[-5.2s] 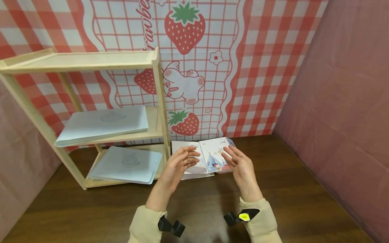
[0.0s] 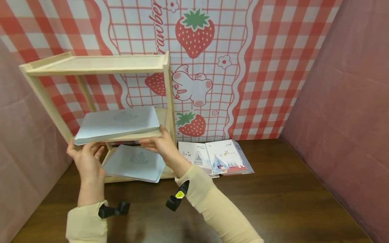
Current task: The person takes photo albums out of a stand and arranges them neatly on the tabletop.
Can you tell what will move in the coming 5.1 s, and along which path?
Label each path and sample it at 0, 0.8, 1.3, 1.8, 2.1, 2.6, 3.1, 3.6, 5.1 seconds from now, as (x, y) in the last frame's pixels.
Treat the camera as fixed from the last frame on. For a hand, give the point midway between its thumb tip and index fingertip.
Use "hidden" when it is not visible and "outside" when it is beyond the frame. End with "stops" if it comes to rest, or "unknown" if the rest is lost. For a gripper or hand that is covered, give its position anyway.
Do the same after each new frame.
light blue whale photo album: (119, 123) (120, 124) (119, 124) (116, 125) (114, 127) (113, 129) (112, 129) (112, 130) (110, 132)
left hand: (91, 138) (88, 140) (87, 138) (87, 138) (83, 140) (81, 143) (81, 143) (80, 144) (75, 150)

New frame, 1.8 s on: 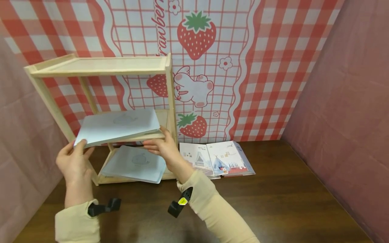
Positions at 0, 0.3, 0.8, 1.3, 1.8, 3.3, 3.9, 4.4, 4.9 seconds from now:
light blue whale photo album: (119, 126) (116, 128) (115, 129) (114, 130) (114, 130) (112, 133) (113, 133) (114, 135) (115, 136)
left hand: (90, 138) (86, 140) (83, 143) (84, 144) (82, 144) (78, 150) (78, 151) (79, 152) (82, 149)
right hand: (160, 131) (158, 133) (158, 133) (158, 134) (156, 135) (157, 137) (157, 139) (158, 141) (160, 145)

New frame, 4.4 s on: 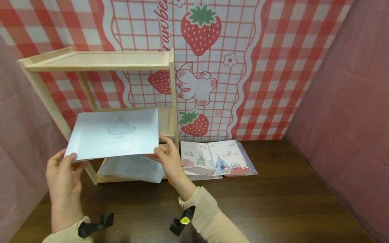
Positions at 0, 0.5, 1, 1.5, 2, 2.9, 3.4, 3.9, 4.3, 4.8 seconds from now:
light blue whale photo album: (114, 134) (115, 135) (116, 136) (116, 137) (116, 139) (116, 141) (117, 142) (118, 145) (119, 147) (121, 152)
left hand: (77, 151) (80, 149) (82, 153) (85, 149) (85, 154) (87, 153) (87, 153) (89, 153) (90, 157) (93, 158)
right hand: (160, 141) (162, 144) (159, 149) (159, 150) (160, 152) (160, 153) (161, 156) (161, 157) (162, 158) (165, 161)

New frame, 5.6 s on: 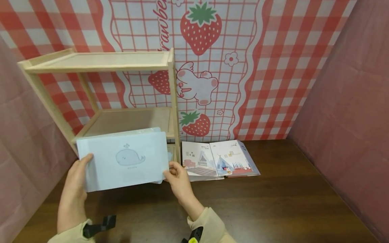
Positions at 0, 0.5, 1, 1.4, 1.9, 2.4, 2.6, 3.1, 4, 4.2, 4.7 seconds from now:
light blue whale photo album: (125, 161) (127, 163) (128, 162) (129, 164) (135, 169) (136, 174) (135, 175) (138, 181) (133, 193) (133, 195) (135, 201)
left hand: (98, 156) (95, 154) (98, 152) (100, 153) (108, 155) (106, 155) (105, 158) (110, 163) (107, 175) (107, 178) (110, 185)
right hand: (168, 168) (169, 171) (169, 172) (169, 168) (174, 168) (173, 170) (172, 173) (173, 176) (171, 184) (171, 187) (173, 190)

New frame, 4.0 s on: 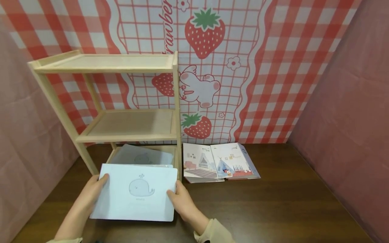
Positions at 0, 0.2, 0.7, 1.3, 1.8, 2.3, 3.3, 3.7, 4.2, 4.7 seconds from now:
light blue whale photo album: (135, 192) (135, 194) (136, 201) (136, 206) (137, 207) (138, 209) (140, 211) (140, 211) (141, 209) (141, 204)
left hand: (109, 175) (109, 177) (112, 184) (116, 192) (116, 195) (115, 194) (118, 197) (118, 197) (119, 195) (118, 191)
right hand: (172, 185) (172, 187) (174, 191) (172, 194) (172, 198) (173, 198) (175, 201) (176, 199) (177, 197) (178, 194)

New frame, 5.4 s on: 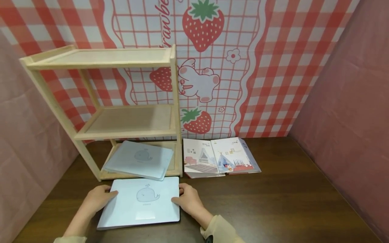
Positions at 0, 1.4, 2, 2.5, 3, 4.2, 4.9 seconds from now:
light blue whale photo album: (139, 159) (139, 159) (140, 160) (140, 160) (140, 160) (140, 164) (136, 170)
left hand: (118, 190) (117, 166) (118, 162) (121, 163) (120, 164) (115, 167) (117, 176)
right hand: (178, 192) (174, 171) (174, 169) (172, 167) (171, 169) (174, 171) (176, 173)

